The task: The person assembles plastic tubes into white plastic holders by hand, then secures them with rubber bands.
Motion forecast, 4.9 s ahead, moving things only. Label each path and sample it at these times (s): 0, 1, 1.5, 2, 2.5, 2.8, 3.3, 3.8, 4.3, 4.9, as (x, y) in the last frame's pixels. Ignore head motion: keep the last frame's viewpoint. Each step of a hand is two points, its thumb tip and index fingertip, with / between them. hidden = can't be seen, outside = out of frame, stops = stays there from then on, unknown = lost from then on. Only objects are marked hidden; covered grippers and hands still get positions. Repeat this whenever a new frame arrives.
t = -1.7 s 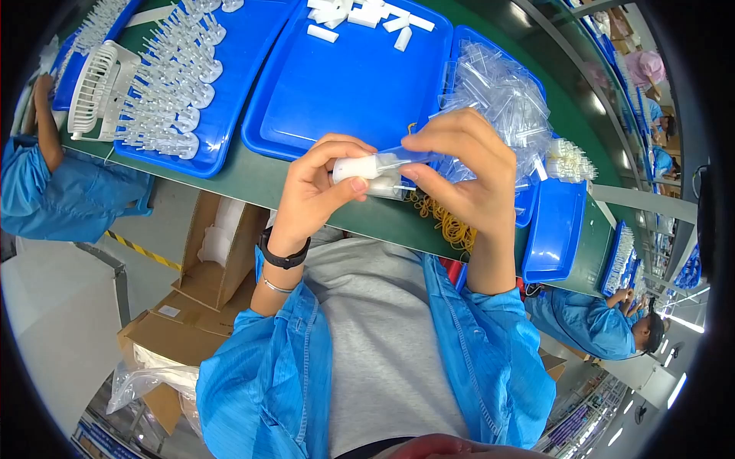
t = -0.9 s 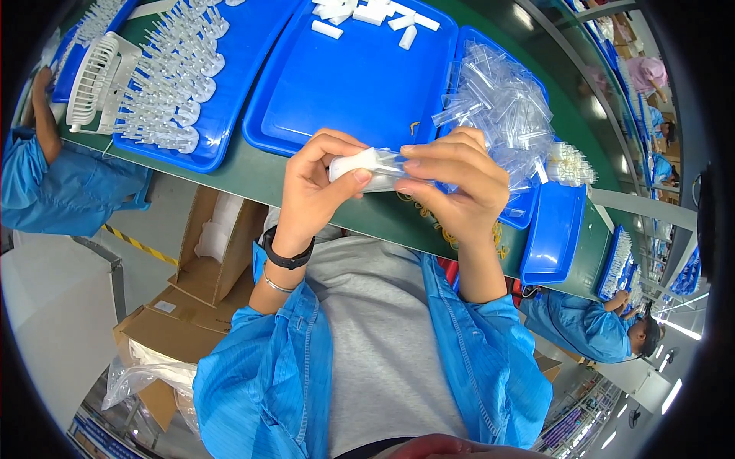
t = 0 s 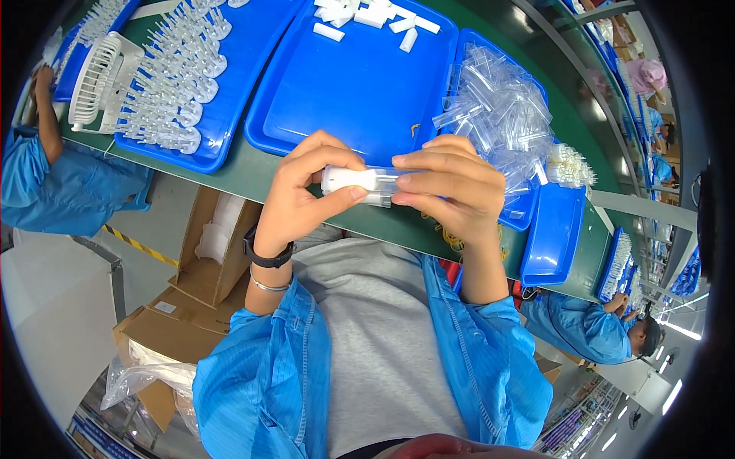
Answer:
white holder with white inserts: (356, 184) (371, 172) (346, 152) (352, 149) (359, 162) (354, 156) (360, 158) stops
clear plastic sleeve: (387, 181) (375, 173) hidden hidden hidden hidden hidden hidden hidden hidden
clear plastic sleeve: hidden hidden hidden hidden (402, 125) (386, 102) (378, 106) (426, 153) (398, 152) (399, 152)
left hand: (359, 190)/(362, 170) (360, 192)/(365, 147) (342, 169)/(343, 129) (343, 156)/(349, 120) (353, 174)/(355, 133) (349, 172)/(350, 131) (354, 178)/(351, 132) (356, 176)/(354, 142) (359, 174)/(356, 143) unknown
right hand: (399, 199)/(404, 181) (392, 184)/(382, 164) (455, 169)/(458, 143) (455, 154)/(472, 129) (450, 145)/(461, 128) (410, 140)/(401, 110) (397, 117)/(392, 100) (434, 159)/(424, 139) (404, 162)/(396, 137) (401, 171)/(402, 136)

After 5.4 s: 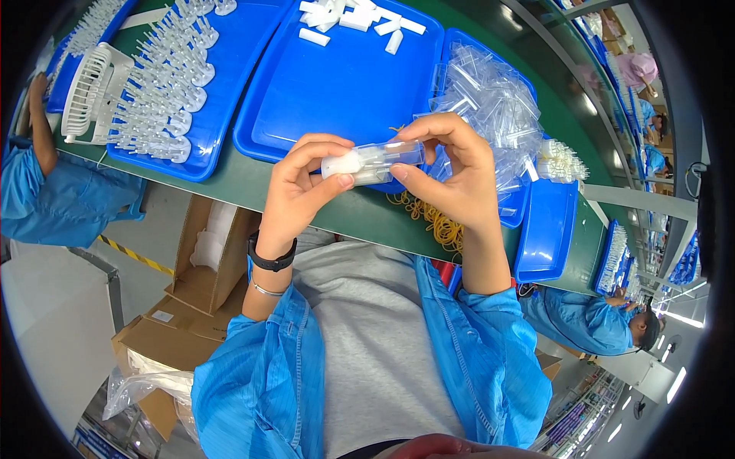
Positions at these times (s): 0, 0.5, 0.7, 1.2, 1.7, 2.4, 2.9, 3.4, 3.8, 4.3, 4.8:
white holder with white inserts: (355, 165) (353, 163) (352, 166) (348, 167) (351, 173) (352, 161) (357, 167) (336, 149) (343, 155) (347, 160) (357, 170)
clear plastic sleeve: (388, 156) (384, 157) (385, 160) (381, 162) (381, 166) (367, 161) (364, 169) hidden hidden hidden hidden
clear plastic sleeve: hidden hidden hidden hidden hidden hidden hidden hidden (421, 131) (408, 151) (396, 159)
left hand: (351, 178)/(350, 151) (350, 176)/(351, 150) (352, 175)/(351, 152) (350, 170)/(348, 150) (351, 175)/(352, 158) (345, 179)/(341, 140) (336, 174)/(336, 137) (322, 159)/(324, 132) (327, 163)/(328, 133) (341, 176)/(336, 138) (356, 183)/(355, 154)
right hand: (395, 169)/(402, 136) (393, 170)/(401, 147) (393, 175)/(401, 152) (385, 182)/(402, 161) (385, 185)/(402, 168) (370, 177)/(368, 153) (365, 184)/(366, 154) (436, 131)/(434, 108) (425, 141)/(417, 124) (409, 165)/(408, 138) (395, 173)/(392, 146)

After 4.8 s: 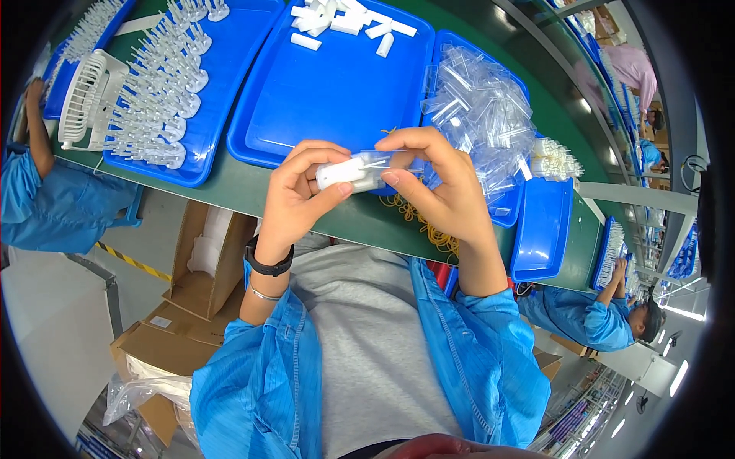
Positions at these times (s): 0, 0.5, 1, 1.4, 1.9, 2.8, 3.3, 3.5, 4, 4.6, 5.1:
clear plastic sleeve: (387, 162) (381, 160) (390, 167) (391, 170) (382, 164) (384, 166) (376, 171) (380, 170) (383, 175) (392, 173) (367, 161)
right hand: (387, 175)/(383, 149) (382, 179)/(379, 146) (386, 173)/(389, 156) (393, 186)/(388, 158) (378, 184)/(384, 150) (382, 184)/(401, 154) (375, 188)/(399, 166) (375, 187)/(401, 165) (376, 194)/(408, 168) (388, 184)/(405, 160) (367, 169)/(373, 144)

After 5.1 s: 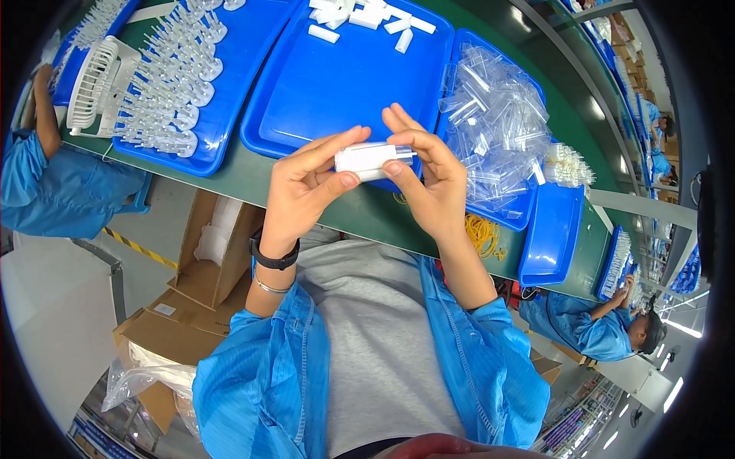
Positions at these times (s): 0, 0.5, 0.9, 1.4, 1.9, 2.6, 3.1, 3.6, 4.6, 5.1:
white holder with white inserts: (367, 162) (370, 163) (371, 156) (372, 161) (386, 197) (295, 166) (307, 170) (341, 189) (342, 187) (367, 198)
yellow rubber band: hidden hidden hidden hidden hidden hidden (405, 198) (416, 202) (385, 204) (386, 204)
left hand: (360, 176)/(364, 129) (342, 156)/(358, 128) (353, 157)/(359, 126) (353, 164)/(359, 131) (392, 225)/(397, 182) (347, 177)/(327, 161) (356, 185)/(335, 169) (385, 206)/(371, 186) (376, 199)/(366, 185) (390, 209)/(382, 140)
right hand: (383, 165)/(391, 140) (401, 152)/(389, 130) (403, 152)/(396, 119) (395, 164)/(397, 125) (361, 220)/(386, 124) (429, 207)/(433, 189) (406, 207)/(409, 201) (425, 209)/(427, 207) (390, 231)/(380, 202) (374, 230)/(370, 191)

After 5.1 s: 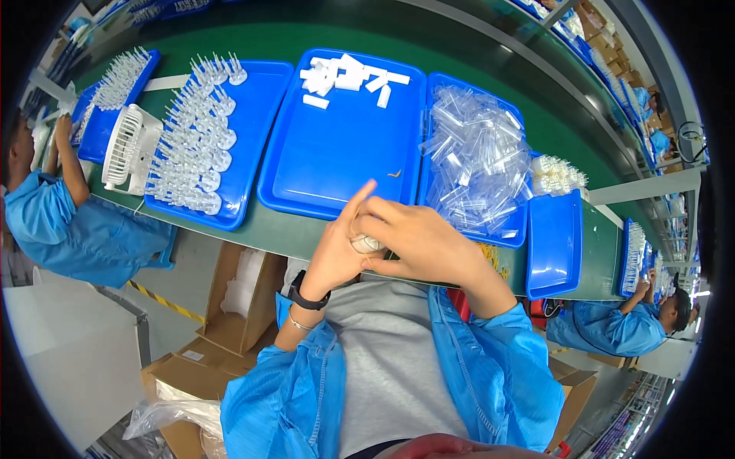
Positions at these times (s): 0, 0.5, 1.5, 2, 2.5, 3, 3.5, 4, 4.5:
white holder with white inserts: (367, 240) (331, 225) (383, 221) (375, 210) (380, 206) (461, 202) (498, 197) (579, 211) (569, 190)
yellow rubber band: (381, 242) (379, 241) (386, 221) (378, 210) (366, 208) (445, 198) (485, 193) hidden hidden
left hand: (389, 247)/(374, 189) (370, 253)/(375, 189) (374, 249)/(375, 191) (362, 225)/(357, 183) (350, 206)/(366, 179) (339, 196)/(341, 169) (343, 201)/(349, 174) (334, 201)/(342, 175) (333, 200)/(342, 176)
right hand: (375, 265)/(365, 233) (460, 230)/(449, 253) (391, 226)/(395, 202) (407, 204)/(397, 180) (383, 232)/(394, 174) (440, 217)/(471, 187) (478, 202)/(509, 188) (576, 204)/(588, 208) (579, 195)/(582, 195)

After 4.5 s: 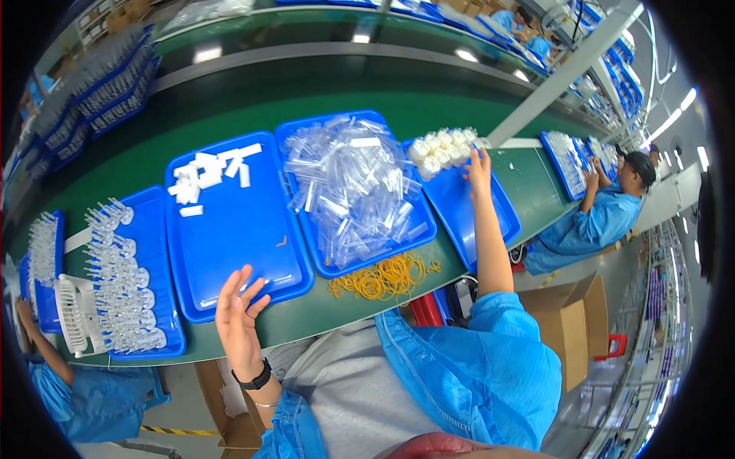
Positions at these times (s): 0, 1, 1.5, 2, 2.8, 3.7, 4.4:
white pronged plastic holder: hidden (136, 281) (139, 271) (180, 314) (190, 312) (207, 307) (223, 312)
short white plastic tube: (192, 211) (192, 211) (192, 211) (192, 211) (189, 248) (205, 287) (222, 313)
left hand: (237, 295)/(236, 270) (209, 322)/(220, 317) (198, 323)/(195, 305) (176, 332)/(166, 308) (184, 329)/(175, 305) (201, 322)/(192, 299) (219, 316)/(212, 294)
right hand: (475, 150)/(479, 146) (157, 264)/(144, 259) (146, 267)/(148, 260) (190, 293)/(177, 287) (200, 250)/(193, 241) (224, 277)/(208, 275) (248, 302)/(215, 315)

